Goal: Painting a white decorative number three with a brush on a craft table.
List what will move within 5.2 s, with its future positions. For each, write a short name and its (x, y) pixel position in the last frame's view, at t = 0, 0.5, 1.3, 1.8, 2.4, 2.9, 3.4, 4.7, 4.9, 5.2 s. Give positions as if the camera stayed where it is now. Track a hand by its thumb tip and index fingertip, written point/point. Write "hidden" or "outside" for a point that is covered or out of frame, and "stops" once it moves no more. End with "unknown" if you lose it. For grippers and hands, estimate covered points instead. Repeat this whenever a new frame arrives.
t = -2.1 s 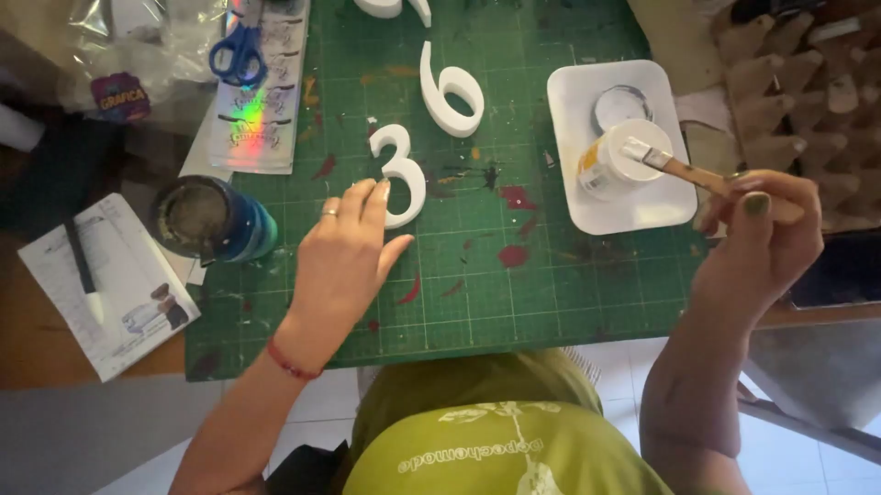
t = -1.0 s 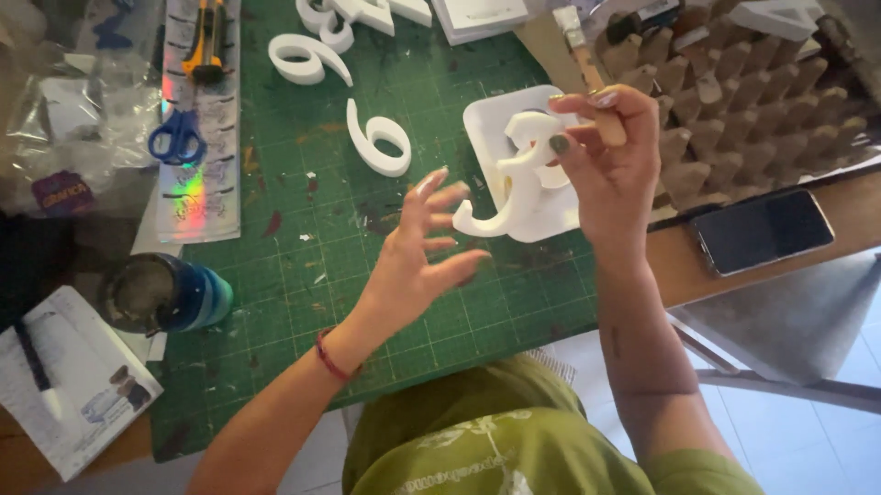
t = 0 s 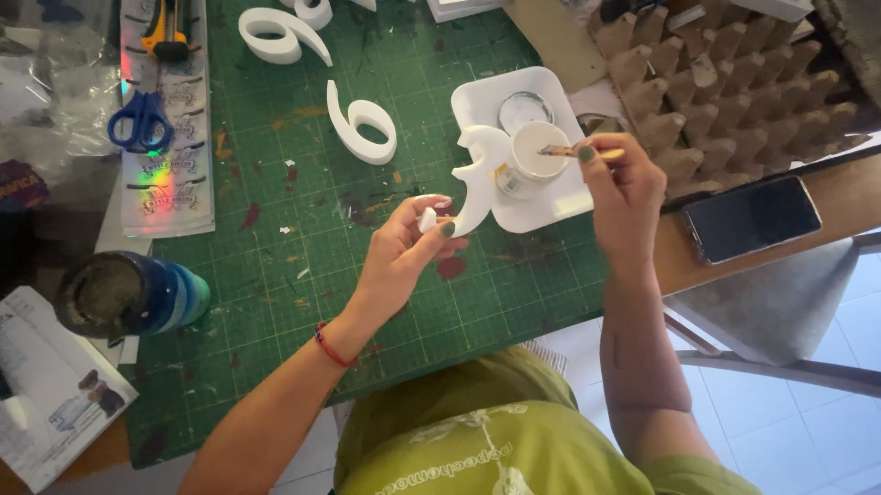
white decorative number three: (476, 179) (481, 181) (483, 186) (486, 191) (490, 195) (490, 191) (487, 191) (482, 191) (477, 193) (476, 196)
wooden-handled paintbrush: (585, 153) (621, 151) (597, 175) (601, 166) (586, 168) (578, 168) (604, 176) (602, 182) (592, 177) (622, 177)
left hand: (450, 227)/(450, 203) (450, 226)/(452, 195) (447, 230)/(453, 196) (449, 235)/(454, 200) (453, 237)/(460, 206) (448, 235)/(459, 205) (450, 238)/(454, 203) (432, 227)/(442, 199) stops
right hand: (587, 149)/(581, 153) (658, 159)/(649, 158) (645, 191)/(637, 187) (649, 188)/(641, 175) (621, 189)/(614, 173) (616, 193)/(606, 175) (640, 209)/(645, 191) (673, 200)/(661, 197) (659, 171)/(650, 177) (694, 183)/(681, 176)

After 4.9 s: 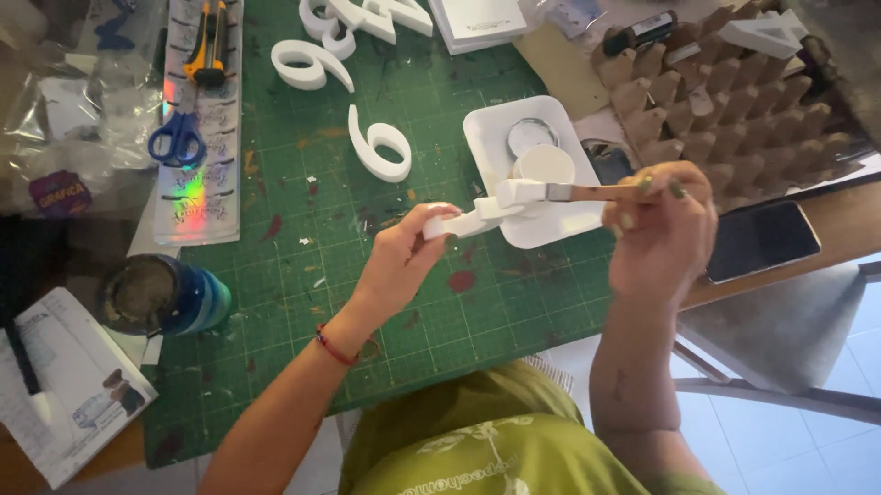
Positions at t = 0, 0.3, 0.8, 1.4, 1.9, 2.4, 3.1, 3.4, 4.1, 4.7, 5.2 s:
white decorative number three: (487, 209) (487, 211) (490, 215) (491, 214) (484, 205) (475, 195) (475, 195) (476, 196) (478, 188) stops
wooden-handled paintbrush: (595, 194) (622, 194) (596, 197) (605, 189) (606, 195) (564, 221) (575, 228) (564, 232) (549, 230) (546, 206) (547, 208)
right hand: (656, 189)/(647, 194) (688, 199)/(676, 193) (663, 191)/(658, 195) (681, 182)/(663, 184) (679, 197)/(660, 197) (584, 249)/(575, 249) (609, 257)/(592, 256) (585, 254)/(574, 250) (567, 251)/(555, 245) (570, 223)/(559, 220) (563, 227)/(558, 221)

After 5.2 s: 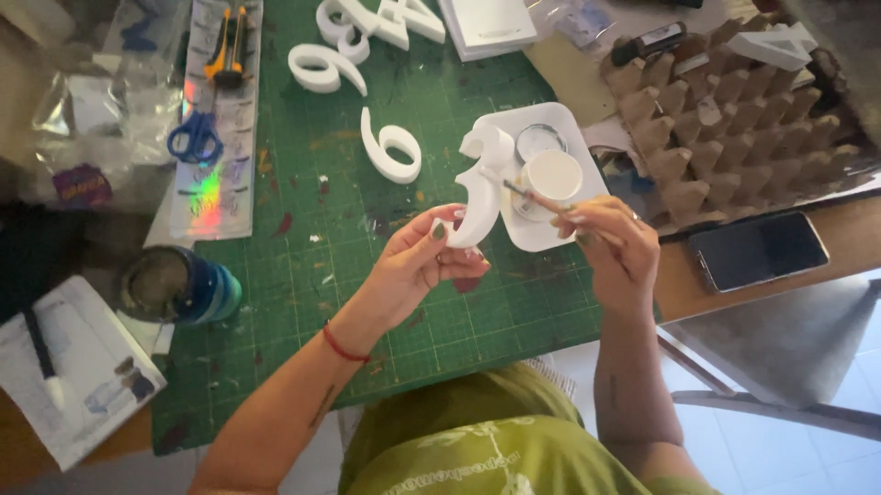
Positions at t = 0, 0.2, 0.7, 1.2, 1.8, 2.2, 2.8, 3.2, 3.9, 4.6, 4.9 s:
wooden-handled paintbrush: (553, 208) (574, 207) (566, 216) (552, 222) (576, 206) (602, 200) (562, 234) (567, 232) (599, 206) (604, 193) (564, 223)
left hand: (439, 230)/(466, 212) (437, 225)/(464, 210) (446, 230)/(471, 211) (450, 231)/(464, 198) (463, 243)/(461, 204) (458, 242)/(459, 207) (460, 243)/(454, 219) (460, 241)/(456, 224) (452, 235)/(448, 210) (457, 238)/(452, 219) (459, 239)/(456, 213)
right hand: (569, 226)/(565, 221) (593, 223)/(587, 220) (584, 221)/(567, 226) (573, 237)/(557, 234) (592, 195)/(591, 210) (636, 196)/(630, 201) (568, 242)/(564, 244) (578, 239)/(570, 240) (622, 214)/(618, 212) (611, 194)/(611, 192) (561, 235)/(562, 235)

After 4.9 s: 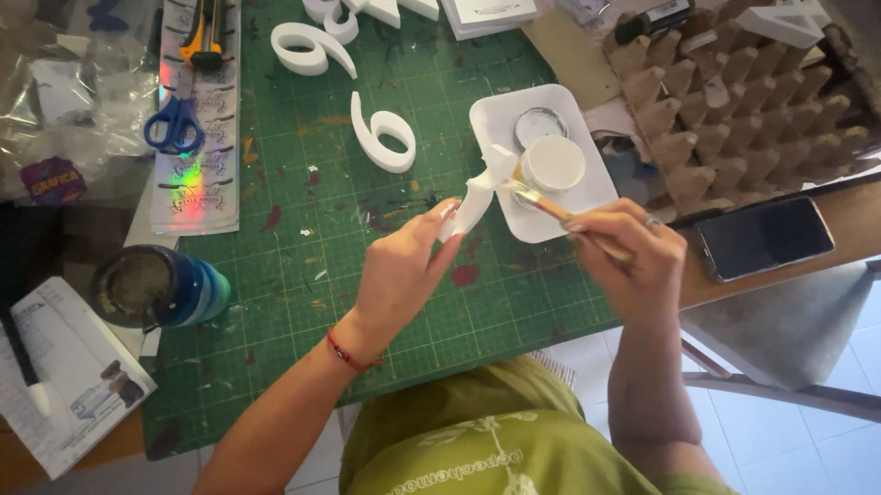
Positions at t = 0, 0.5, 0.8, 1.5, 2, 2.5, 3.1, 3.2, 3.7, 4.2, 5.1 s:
white decorative number three: (482, 187) (478, 186) (478, 190) (484, 186) (471, 176) (475, 176) (463, 172) (463, 170) (471, 183) (469, 195) (448, 197)
wooden-handled paintbrush: (570, 220) (558, 218) (532, 210) (574, 175) (617, 176) (624, 181) (633, 189) (638, 190) (585, 219) (568, 215) (514, 249)
left hand: (458, 236)/(455, 209) (459, 236)/(453, 210) (461, 237)/(457, 208) (456, 233)/(456, 207) (442, 218)/(438, 186) (444, 217)/(436, 201) (437, 223)/(418, 194) (436, 223)/(424, 200) (444, 236)/(424, 191) (443, 226)/(422, 197) (434, 221)/(420, 194)
right hand: (566, 232)/(567, 233) (561, 224)/(555, 225) (540, 220)/(536, 217) (564, 176)/(570, 176) (651, 163)/(632, 169) (651, 179)/(640, 185) (656, 196)/(650, 197) (662, 197)/(655, 198) (595, 230)/(598, 237) (570, 212)/(569, 217) (531, 264)/(518, 270)

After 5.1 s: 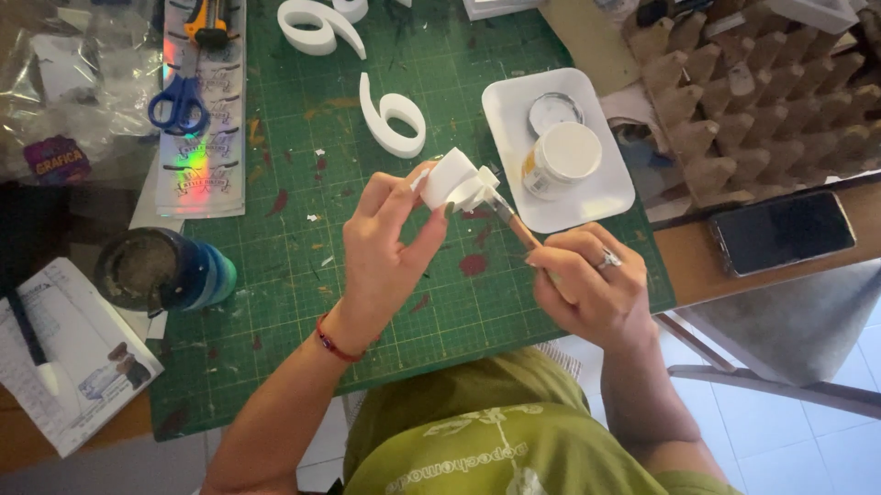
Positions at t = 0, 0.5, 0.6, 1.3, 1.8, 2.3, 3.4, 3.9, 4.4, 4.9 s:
white decorative number three: (458, 183) (457, 181) (456, 179) (455, 180) (449, 178) (449, 179) (447, 173) (457, 162) stops
wooden-handled paintbrush: (526, 238) (514, 229) (517, 231) (503, 221) (502, 215) (500, 220) (516, 227) (541, 218) (532, 195) (565, 197)
left hand: (443, 207)/(430, 178) (442, 205)/(429, 176) (441, 203)/(426, 175) (439, 203)/(424, 176) (437, 200)/(419, 172) (439, 201)/(421, 174) (432, 200)/(417, 176) (415, 189)/(409, 163) stops
right hand: (544, 254)/(530, 260) (518, 241)/(510, 243) (522, 245)/(517, 248) (508, 234)/(501, 235) (512, 232)/(506, 235) (505, 237)/(499, 238) (516, 238)/(515, 242) (551, 233)/(544, 233) (538, 201)/(536, 203) (586, 187)/(573, 199)

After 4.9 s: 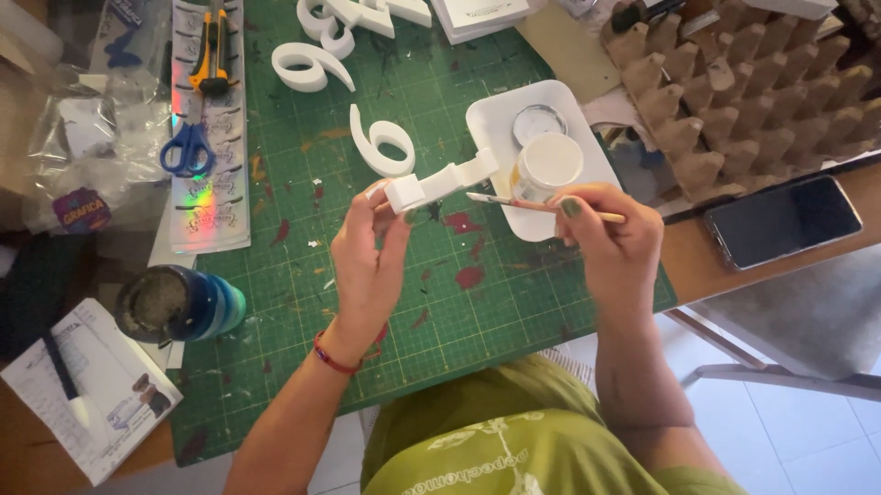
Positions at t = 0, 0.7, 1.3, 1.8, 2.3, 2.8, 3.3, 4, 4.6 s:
white decorative number three: (440, 183) (447, 185) (431, 169) (447, 177) (452, 180) (455, 182) (455, 181) (459, 185) (450, 187)
wooden-handled paintbrush: (545, 208) (525, 215) (552, 210) (531, 205) (507, 224) (515, 222) (526, 227) (573, 193) (559, 212)
left hand: (407, 214)/(398, 191) (422, 220)/(407, 198) (410, 206)/(393, 188) (432, 215)/(411, 202) (440, 221)/(418, 209) (438, 222)/(416, 208) (438, 222)/(417, 207) (433, 228)/(422, 209) (421, 222)/(427, 196)
right hand: (563, 197)/(553, 209) (537, 217)/(536, 222) (569, 203)/(559, 213) (543, 211)/(536, 210) (517, 231)/(510, 231) (530, 231)/(521, 229) (540, 231)/(533, 232) (575, 203)/(581, 207) (558, 218)/(559, 219)

